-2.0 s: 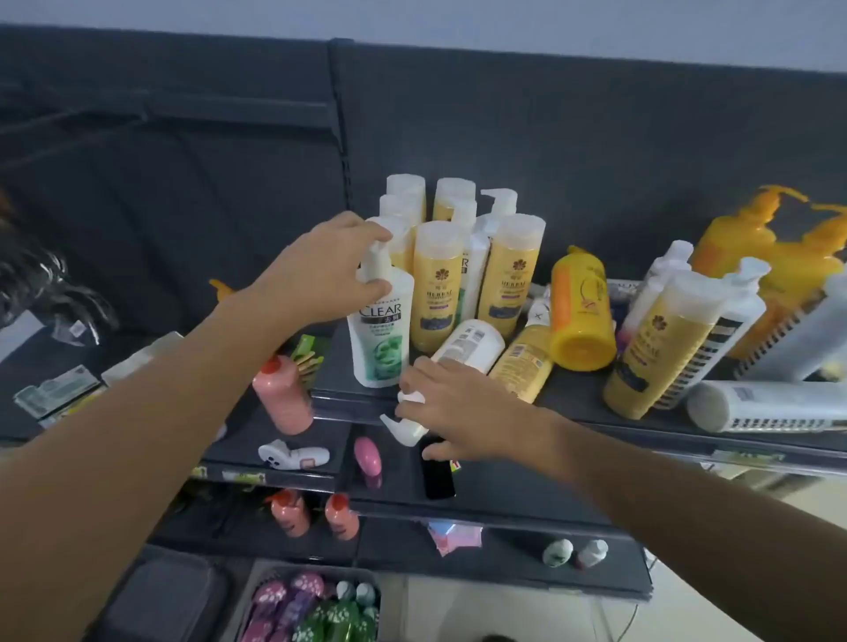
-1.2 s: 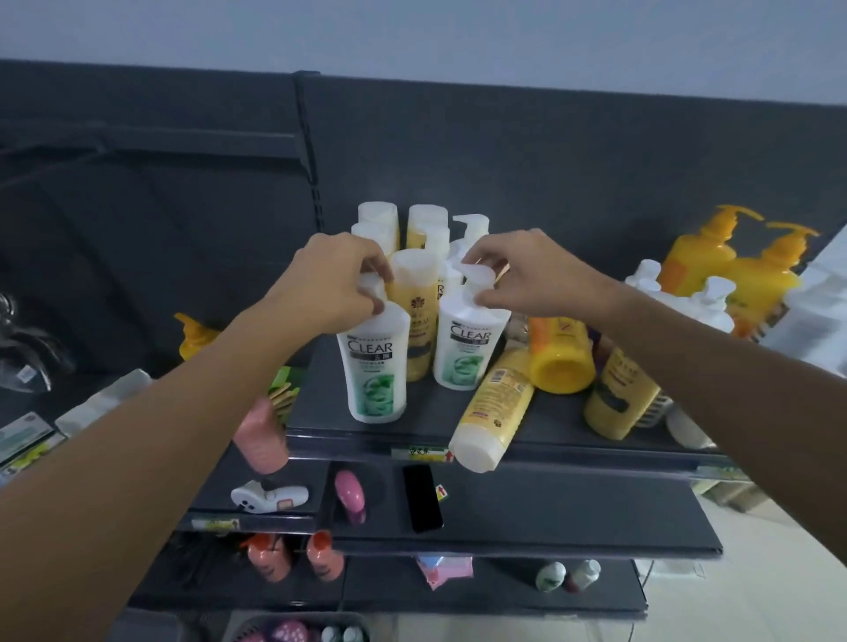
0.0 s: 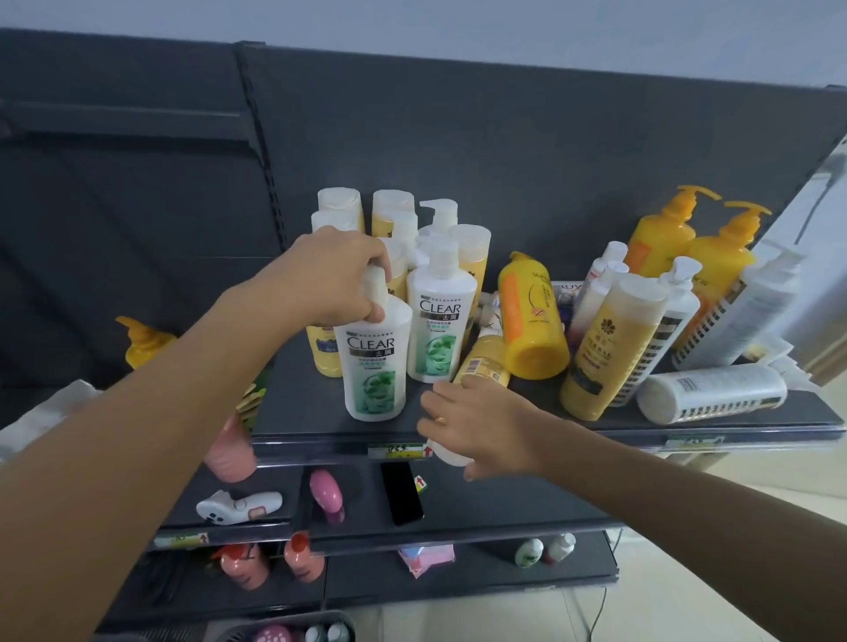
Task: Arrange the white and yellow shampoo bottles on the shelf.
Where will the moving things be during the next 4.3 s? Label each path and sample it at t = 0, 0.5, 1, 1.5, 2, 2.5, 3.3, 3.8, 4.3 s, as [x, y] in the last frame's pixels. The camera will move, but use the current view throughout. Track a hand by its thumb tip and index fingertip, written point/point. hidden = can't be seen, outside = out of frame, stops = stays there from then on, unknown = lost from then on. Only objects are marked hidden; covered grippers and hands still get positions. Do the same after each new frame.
white Clear pump bottle: [375, 359] [374, 358] [417, 361] [449, 357] [438, 363] [438, 363] [449, 359] [482, 354] [485, 354]
yellow Herbal shampoo bottle: [479, 377] [461, 357] [503, 320] [558, 263] [330, 316] [322, 354] stops
left hand: [387, 310]/[393, 275] [387, 308]/[394, 272] [428, 307]/[440, 276] [451, 314]/[446, 270] [272, 310]/[269, 297] [256, 288]/[265, 277] [409, 279]/[394, 249] [404, 287]/[395, 246] [418, 233]/[416, 209]
right hand: [483, 482]/[448, 426] [453, 380]/[452, 351] [518, 278]/[505, 244] [573, 190]/[548, 144] [342, 268]/[315, 232] [314, 314]/[294, 280] [441, 344]/[447, 289] [479, 328]/[485, 283] [469, 235]/[453, 215]

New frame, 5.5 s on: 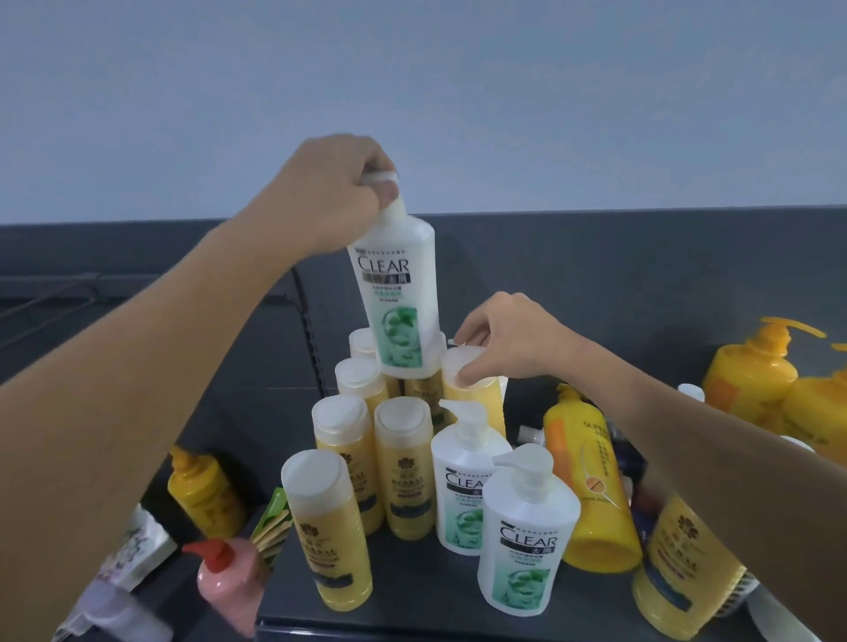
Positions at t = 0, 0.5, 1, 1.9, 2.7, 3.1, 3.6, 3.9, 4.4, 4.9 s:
white Clear pump bottle: [398, 291] [373, 260] [440, 286] [495, 307] [503, 407] [506, 417] [503, 408] stops
yellow Herbal shampoo bottle: [475, 393] [430, 399] stops
white Clear pump bottle: [464, 389] [464, 389] [482, 392] [514, 401] [515, 369] [500, 362] stops
left hand: [386, 177]/[393, 175] [367, 94]/[374, 101] [451, 141]/[452, 144] [503, 197]/[507, 198] [520, 364]/[513, 350] [517, 383]/[500, 361] [500, 443]/[502, 416] [526, 428]/[526, 406] [465, 402]/[458, 383] [391, 469]/[392, 439]
right hand: [458, 379]/[455, 347] [420, 397]/[420, 361] [479, 347]/[478, 329] [503, 350]/[499, 345] [510, 340]/[501, 332] [515, 382]/[518, 385] [515, 503]/[516, 446] [669, 449]/[671, 400] [686, 495]/[688, 447] [700, 530]/[688, 466]

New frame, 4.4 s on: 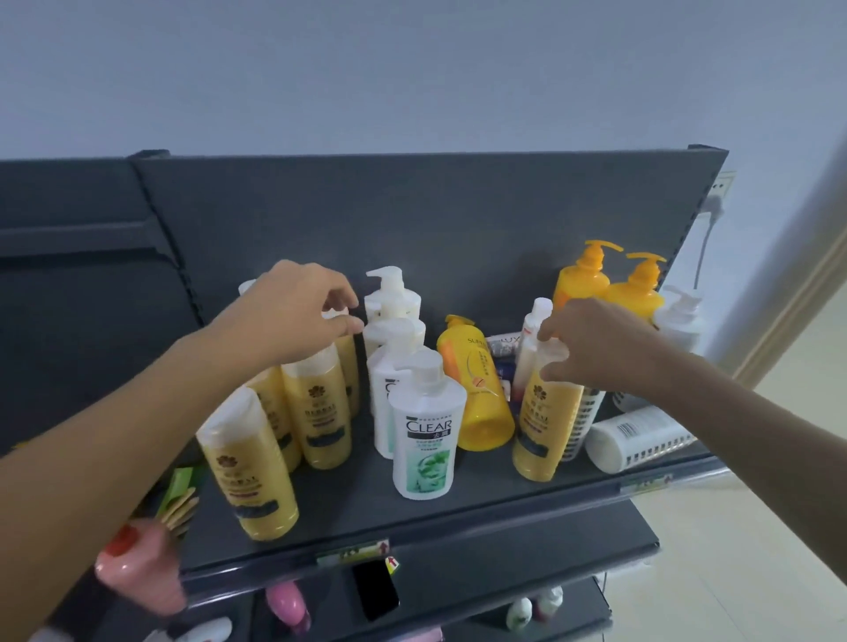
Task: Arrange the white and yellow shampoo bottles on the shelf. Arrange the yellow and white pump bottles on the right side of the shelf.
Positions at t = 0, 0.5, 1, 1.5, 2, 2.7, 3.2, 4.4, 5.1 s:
yellow Herbal shampoo bottle: [249, 466] [249, 466] [245, 475] [235, 478] [231, 478] [256, 444] [256, 444] hidden hidden
yellow Herbal shampoo bottle: [547, 417] [546, 412] [559, 366] [348, 431] [330, 452] [351, 472] stops
large yellow pump bottle: [475, 387] [475, 387] [475, 387] [475, 387] [475, 387] [475, 387] [480, 387] [509, 311] [744, 205]
left hand: [364, 321]/[356, 308] [303, 383]/[300, 361] [249, 440]/[260, 388] [245, 437]/[258, 382] [244, 432]/[258, 378] [407, 330]/[399, 311] [511, 319]/[488, 309] [539, 250]/[496, 209] [770, 145]/outside
right hand: [537, 366]/[538, 334] [545, 384]/[537, 344] [568, 307]/[536, 274] [332, 391]/[299, 349] [307, 426]/[274, 394] [471, 327]/[456, 299] [627, 320]/[612, 302] [674, 331]/[650, 321] [751, 322]/[720, 308]

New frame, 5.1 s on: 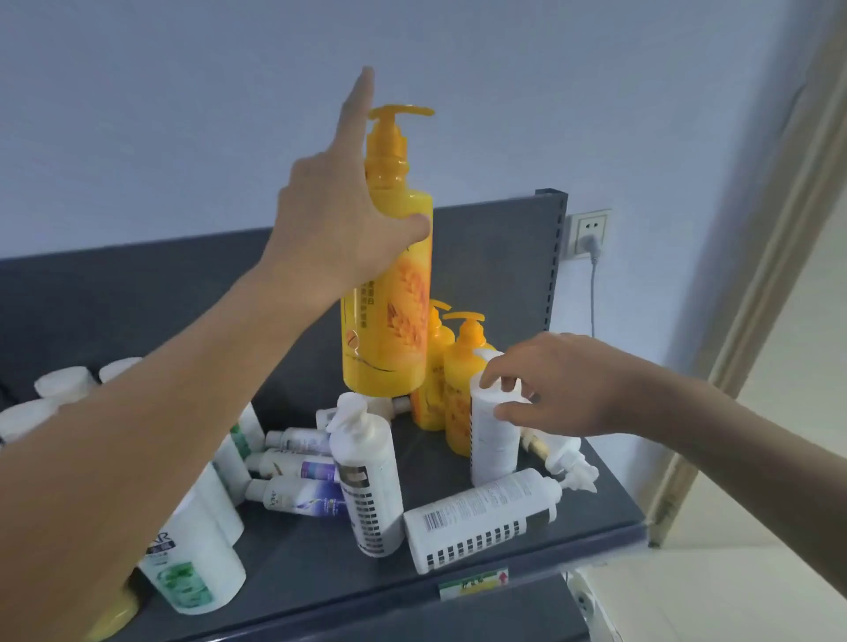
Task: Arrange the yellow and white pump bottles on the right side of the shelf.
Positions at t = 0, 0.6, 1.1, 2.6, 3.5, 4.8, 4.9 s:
large yellow pump bottle: [388, 285] [446, 340] [438, 401] [439, 359] stops
white pump bottle with gold band: [482, 519] [482, 519] [480, 522] [541, 475] [542, 455] stops
white pump bottle with gold band: [368, 481] [368, 481] [368, 481] [379, 487] [478, 481] stops
white pump bottle with gold band: [545, 445] [545, 445] [545, 445] [545, 445] [577, 451] [503, 336] [503, 336]
left hand: [429, 214]/[365, 66] [460, 306]/[429, 216] [456, 389]/[426, 322] [392, 424]/[371, 402] [491, 420]/[486, 388] [489, 425]/[484, 405] [489, 425]/[483, 404]
right hand: [490, 401]/[474, 383] [516, 405]/[499, 386] [523, 471]/[503, 447] [556, 440]/[553, 403] [564, 438]/[568, 431] [486, 345]/[501, 322] [489, 345]/[507, 325]

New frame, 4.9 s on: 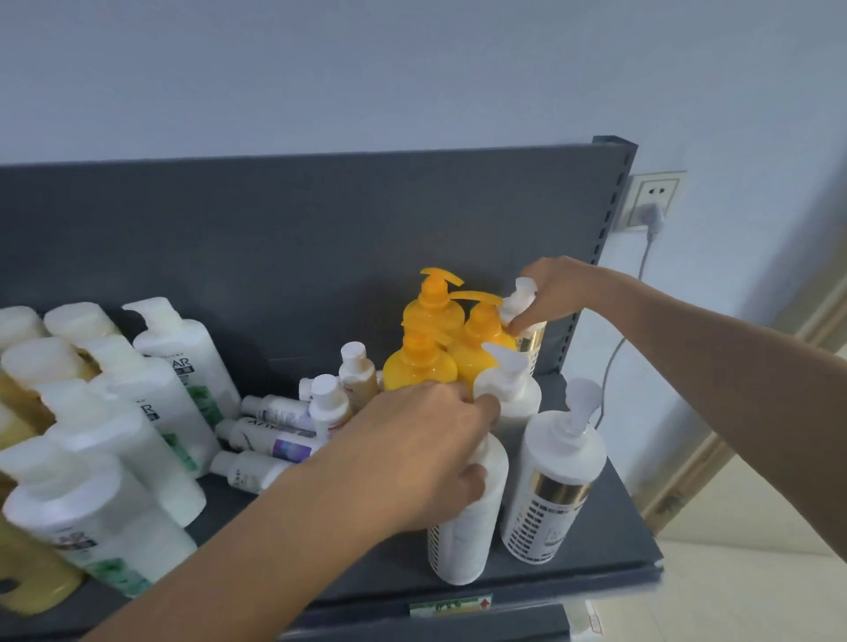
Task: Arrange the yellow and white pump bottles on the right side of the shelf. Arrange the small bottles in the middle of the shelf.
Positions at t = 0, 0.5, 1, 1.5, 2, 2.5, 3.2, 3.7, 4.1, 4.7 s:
large yellow pump bottle: [420, 364] [420, 364] [420, 364] [420, 364] [420, 364] [420, 364] [420, 364] [415, 428] [448, 486] [437, 492]
white pump bottle with gold band: [552, 487] [552, 487] [552, 487] [552, 487] [556, 495] [590, 412] [548, 412] stops
white pump bottle with gold band: [467, 514] [467, 513] [466, 511] [465, 512] [479, 521] [574, 513] [614, 455] stops
white pump bottle with gold band: [508, 396] [503, 403] [538, 386] [541, 378] [535, 359] stops
white pump bottle with gold band: [524, 331] [520, 311] stops
large yellow pump bottle: [480, 340] [480, 340] [480, 340] [480, 340] [480, 340] [480, 340] [480, 340] [477, 387] [471, 363] [417, 375]
small white and pink Dove bottle: [330, 401] [330, 401] [330, 401] [330, 401] [330, 401] [330, 401] [330, 401] [330, 401] [330, 401] [296, 437]
left hand: [489, 458]/[485, 424] [481, 455]/[444, 444] [478, 447]/[448, 440] [503, 466]/[465, 434] [521, 495]/[483, 449] [616, 492]/[586, 441] [540, 436]/[513, 391] [434, 378]/[411, 348] [475, 422]/[447, 360] [225, 448]/[242, 429]
right hand: [505, 335]/[530, 311] [484, 390]/[509, 366] [537, 352]/[560, 346] [529, 325]/[538, 309] [555, 443]/[553, 409] [555, 389]/[551, 347] [497, 307]/[500, 274] [469, 348]/[467, 315] [452, 365]/[439, 313] [280, 401]/[283, 366]

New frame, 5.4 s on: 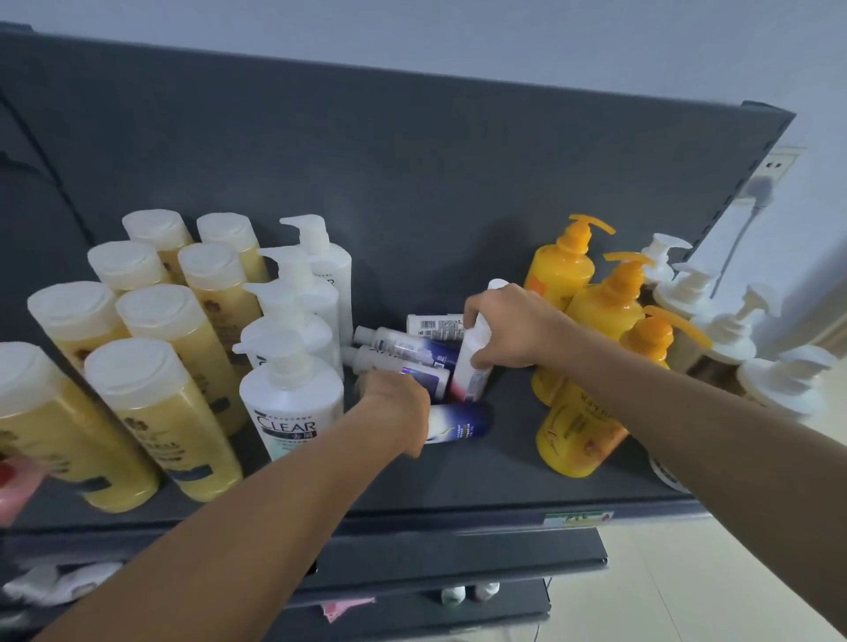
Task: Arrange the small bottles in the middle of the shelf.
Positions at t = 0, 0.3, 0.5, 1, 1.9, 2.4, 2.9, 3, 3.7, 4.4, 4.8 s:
small white and blue Dove bottle: [453, 422] [431, 434] [386, 454] [390, 444] [382, 419] stops
small white and pink Dove bottle: [471, 364] [489, 391] [491, 403] [506, 412] [519, 409] stops
small white and pink bottle: [496, 289] [496, 289] [496, 289] [496, 289] [486, 340] [485, 342] [488, 341] [488, 340] [496, 349] [507, 368] [514, 359]
small white and purple Lux bottle: [401, 372] [401, 372] [401, 372] [401, 372] [401, 372] [417, 377] [410, 399] [418, 393] [441, 373] [465, 428] [464, 430]
left hand: [409, 439]/[404, 415] [437, 417]/[423, 388] [409, 423]/[416, 387] [400, 422]/[399, 382] [406, 369]/[407, 349] [379, 365]/[385, 347] [370, 376]/[389, 359] [375, 374]/[401, 355] [450, 355]/[443, 326] [496, 406]/[462, 373] [512, 414]/[444, 387]
right hand: [470, 361]/[467, 323] [510, 382]/[477, 357] [495, 397]/[482, 367] [511, 404]/[497, 374] [478, 295]/[483, 272] [491, 306]/[487, 297] [493, 304]/[486, 292] [492, 304]/[487, 292] [489, 323]/[496, 299] [503, 360]/[512, 329] [482, 312]/[508, 307]

